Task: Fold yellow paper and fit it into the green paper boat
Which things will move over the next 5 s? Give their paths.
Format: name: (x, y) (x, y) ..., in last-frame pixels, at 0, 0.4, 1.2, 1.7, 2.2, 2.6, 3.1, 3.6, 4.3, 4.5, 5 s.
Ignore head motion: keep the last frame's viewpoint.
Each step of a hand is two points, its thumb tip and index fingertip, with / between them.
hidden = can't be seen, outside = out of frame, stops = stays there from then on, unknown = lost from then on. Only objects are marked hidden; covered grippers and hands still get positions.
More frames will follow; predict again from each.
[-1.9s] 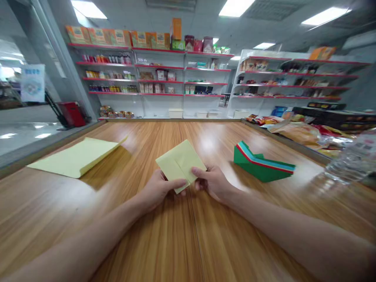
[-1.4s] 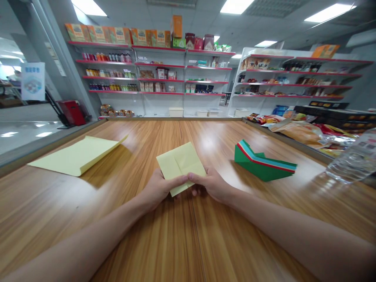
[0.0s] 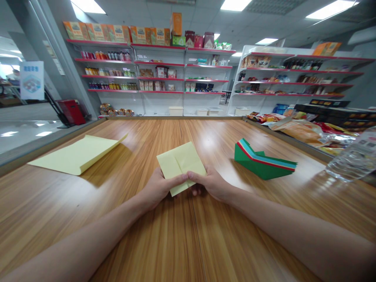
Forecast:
folded yellow paper square: (181, 167) (183, 162) (187, 178) (183, 184) (182, 195) (186, 166) (184, 162) (177, 167) (178, 173) (177, 174) (184, 177)
left hand: (190, 174)/(193, 172) (186, 173)/(186, 173) (177, 163)/(175, 177) (174, 160)/(167, 178) (181, 169)/(181, 165) (173, 161)/(181, 159) (167, 156)/(181, 157) (175, 164)/(177, 158) (176, 176)/(181, 165) (177, 176)/(183, 164) (185, 178)/(187, 169)
right hand: (188, 173)/(188, 181) (190, 168)/(191, 179) (192, 170)/(187, 173) (190, 174)/(182, 174) (194, 163)/(189, 171) (196, 163)/(198, 164) (196, 161)/(199, 158) (192, 176)/(184, 169) (184, 196)/(179, 181) (186, 189)/(179, 182) (191, 170)/(190, 178)

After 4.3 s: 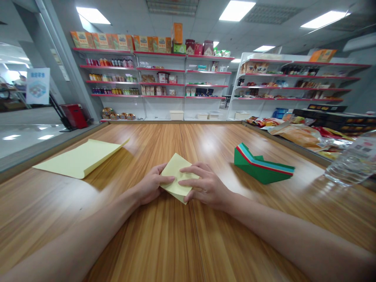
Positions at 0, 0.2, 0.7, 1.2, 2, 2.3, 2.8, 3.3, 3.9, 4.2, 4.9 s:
folded yellow paper square: (179, 177) (178, 178) (184, 181) (183, 181) (184, 185) (183, 184) (183, 187) (184, 190) (186, 191) (184, 191) (185, 188)
left hand: (177, 180)/(182, 169) (177, 180)/(183, 169) (185, 182)/(187, 173) (182, 177)/(185, 163) (190, 180)/(186, 183) (188, 179)/(187, 177) (188, 178)/(189, 170) (187, 176)/(184, 176) (185, 173)/(187, 175) (183, 171)/(182, 177) (182, 172)/(181, 176)
right hand: (184, 200)/(180, 185) (186, 193)/(179, 185) (191, 174)/(191, 182) (190, 175)/(186, 175) (190, 180)/(191, 180) (191, 176)/(192, 177) (191, 176)/(195, 181) (192, 175)/(196, 181) (194, 174)/(194, 176) stops

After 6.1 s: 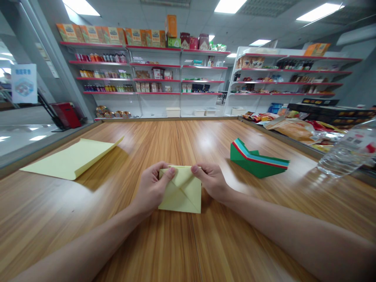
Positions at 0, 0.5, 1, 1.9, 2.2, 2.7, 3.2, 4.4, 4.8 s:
folded yellow paper square: (181, 189) (181, 189) (181, 192) (179, 187) (179, 185) (181, 186) (181, 185) (192, 189) (178, 156)
left hand: (176, 169)/(174, 177) (176, 169)/(173, 177) (176, 168)/(172, 177) (174, 166)/(171, 176) (174, 167)/(174, 176) (175, 169)/(176, 176) (175, 169)/(176, 176) (184, 178)/(180, 188) (169, 161)/(170, 166)
right hand: (192, 168)/(195, 180) (190, 171)/(196, 180) (193, 169)/(197, 182) (203, 155)/(198, 172) (193, 160)/(195, 170) (194, 158)/(191, 167) (196, 155)/(191, 168) (191, 157)/(193, 167) (191, 159)/(188, 170)

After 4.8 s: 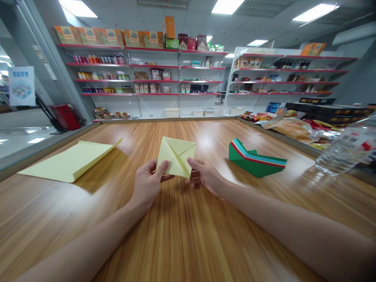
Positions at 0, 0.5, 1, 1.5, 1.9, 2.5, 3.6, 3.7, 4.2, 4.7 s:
folded yellow paper square: (177, 157) (178, 165) (176, 162) (173, 160) (174, 159) (173, 159) (174, 161) (175, 161) (180, 167) (181, 168)
left hand: (168, 162)/(168, 167) (176, 173)/(178, 177) (176, 172)/(181, 171) (174, 167)/(178, 163) (175, 168)/(180, 163) (177, 169)/(181, 165) (175, 172)/(179, 167) (175, 172)/(179, 166) (178, 176)/(182, 171) (178, 176)/(183, 172)
right hand: (189, 159)/(187, 170) (181, 177)/(187, 188) (184, 168)/(190, 178) (189, 166)/(186, 174) (191, 165)/(188, 174) (189, 169)/(183, 165) (187, 170)/(190, 183) (187, 170)/(190, 184) (187, 177)/(191, 186) (188, 181)/(192, 192)

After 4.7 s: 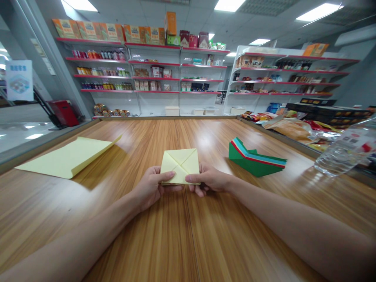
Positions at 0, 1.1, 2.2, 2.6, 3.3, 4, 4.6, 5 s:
folded yellow paper square: (180, 166) (173, 162) (174, 162) (173, 161) (176, 174) (176, 167) (178, 180) (178, 180)
left hand: (177, 173)/(183, 170) (172, 169)/(176, 166) (172, 171)/(177, 166) (172, 169)/(177, 165) (169, 168)/(169, 154) (167, 162)/(169, 158) (172, 166)/(176, 169) (167, 162)/(172, 174)
right hand: (187, 179)/(191, 190) (182, 168)/(188, 190) (184, 173)/(188, 192) (184, 173)/(189, 183) (197, 150)/(196, 144) (183, 170)/(183, 161) (184, 169)/(187, 168) (185, 170)/(181, 172)

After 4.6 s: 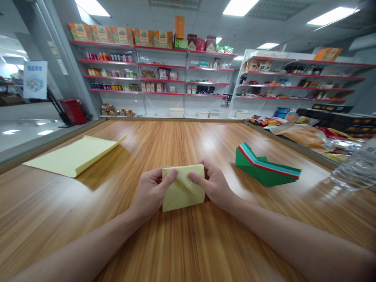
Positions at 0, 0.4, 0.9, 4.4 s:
right hand: (190, 175)/(194, 174) (191, 176)/(186, 178) (191, 176)/(188, 178) (195, 168)/(191, 172)

